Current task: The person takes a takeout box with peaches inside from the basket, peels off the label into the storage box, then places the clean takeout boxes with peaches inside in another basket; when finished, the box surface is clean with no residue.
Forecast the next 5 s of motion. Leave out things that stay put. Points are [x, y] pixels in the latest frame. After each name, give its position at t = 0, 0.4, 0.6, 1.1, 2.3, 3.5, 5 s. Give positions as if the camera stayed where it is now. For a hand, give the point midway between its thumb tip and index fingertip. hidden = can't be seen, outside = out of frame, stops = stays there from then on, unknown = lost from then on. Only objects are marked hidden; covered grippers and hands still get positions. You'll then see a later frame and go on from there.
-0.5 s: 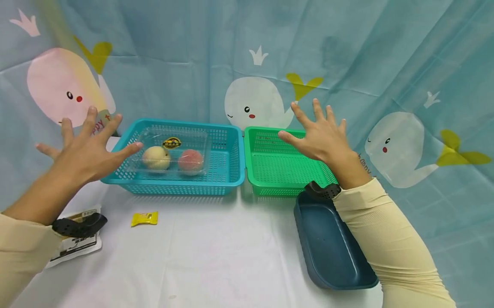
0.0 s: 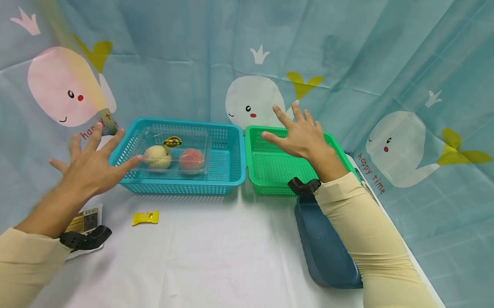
clear plastic takeout box with peaches: [171, 152] [171, 152] [171, 152] [171, 152] [171, 152] [175, 150] [212, 173]
black and gold label sticker: [173, 142] [173, 142] [173, 142] [173, 142] [173, 142] [174, 139] [217, 156]
left hand: [121, 142] [120, 154] [119, 158] [120, 168] [118, 167] unknown

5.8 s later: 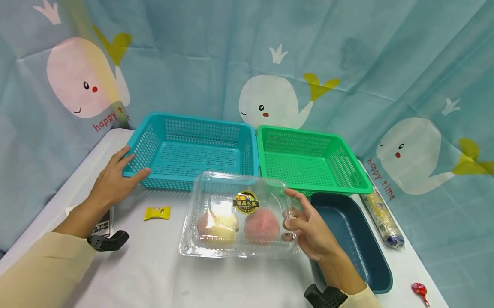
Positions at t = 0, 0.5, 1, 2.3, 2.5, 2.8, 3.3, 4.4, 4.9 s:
clear plastic takeout box with peaches: [240, 216] [239, 227] stops
black and gold label sticker: [246, 202] [242, 215] stops
right hand: [281, 209] [274, 219] [273, 220] [273, 220] [273, 220] [273, 220] [273, 220] [269, 197] [248, 196]

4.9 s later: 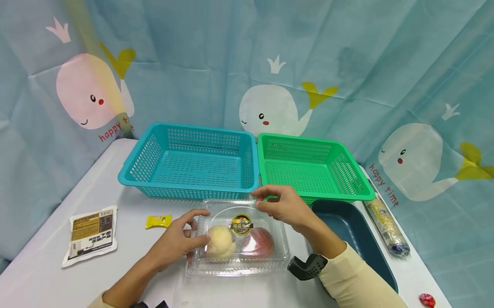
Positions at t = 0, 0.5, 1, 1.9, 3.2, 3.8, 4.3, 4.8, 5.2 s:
black and gold label sticker: [242, 224] [242, 224] [241, 225] [249, 211] [326, 222] [335, 237] [333, 246] stops
right hand: [248, 203] [236, 208] [234, 217] [245, 205] [322, 214] [330, 230] [328, 239] [326, 237] [336, 219]

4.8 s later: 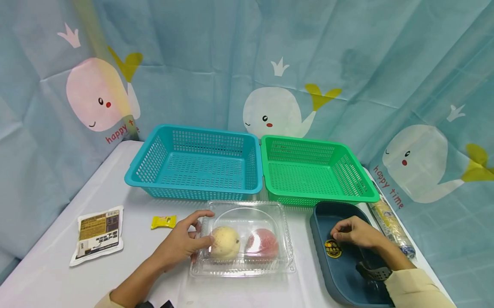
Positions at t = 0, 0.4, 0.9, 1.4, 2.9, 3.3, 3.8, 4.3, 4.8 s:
clear plastic takeout box with peaches: [243, 239] [243, 238] [242, 238] [243, 238] [249, 237] [266, 216] [295, 172] [309, 165] [311, 165]
left hand: [208, 229] [208, 230] [208, 230] [209, 229] [202, 232] [214, 206] [252, 162] [276, 153] [283, 154]
right hand: [330, 238] [340, 221] [352, 199] [357, 184] [360, 191] stops

